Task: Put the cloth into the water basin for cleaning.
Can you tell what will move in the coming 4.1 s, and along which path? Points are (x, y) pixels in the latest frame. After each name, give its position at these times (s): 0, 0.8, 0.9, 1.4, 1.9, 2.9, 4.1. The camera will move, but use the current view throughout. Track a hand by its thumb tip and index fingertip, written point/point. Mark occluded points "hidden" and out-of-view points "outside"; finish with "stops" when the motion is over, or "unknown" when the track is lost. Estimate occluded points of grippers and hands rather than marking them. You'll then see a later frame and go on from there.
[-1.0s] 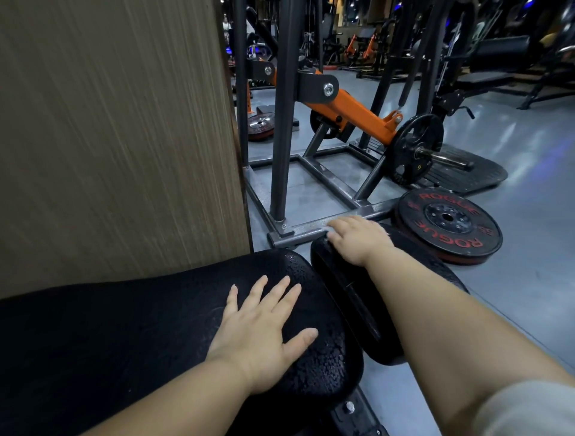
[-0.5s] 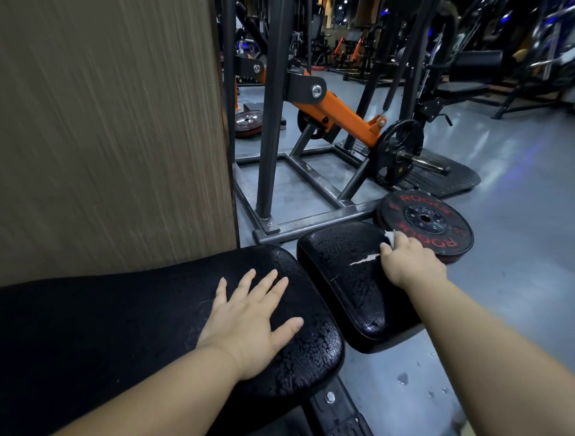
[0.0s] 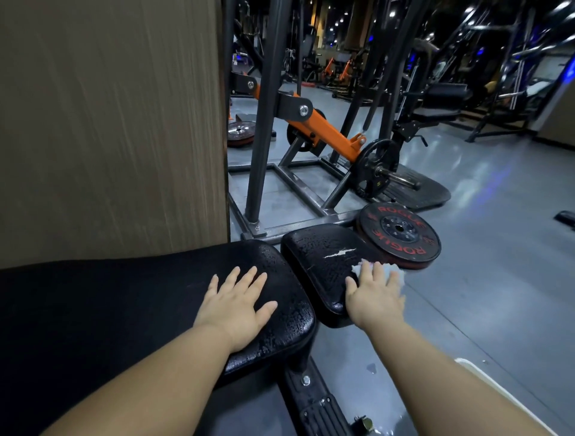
gray and purple cloth: (379, 272) (348, 275) (350, 275) (340, 273) (347, 285) (475, 388) (439, 392)
left hand: (273, 298)/(264, 269) (283, 329)/(275, 291) (290, 323)/(281, 286) (291, 318)/(283, 282) (297, 309)/(286, 282) (440, 394)/(452, 396) (447, 420)/(431, 405)
right hand: (351, 275)/(366, 260) (324, 290)/(325, 263) (325, 290)/(326, 263) (340, 278)/(359, 257) (355, 300)/(360, 305) (489, 389)/(489, 379) (457, 403)/(462, 393)

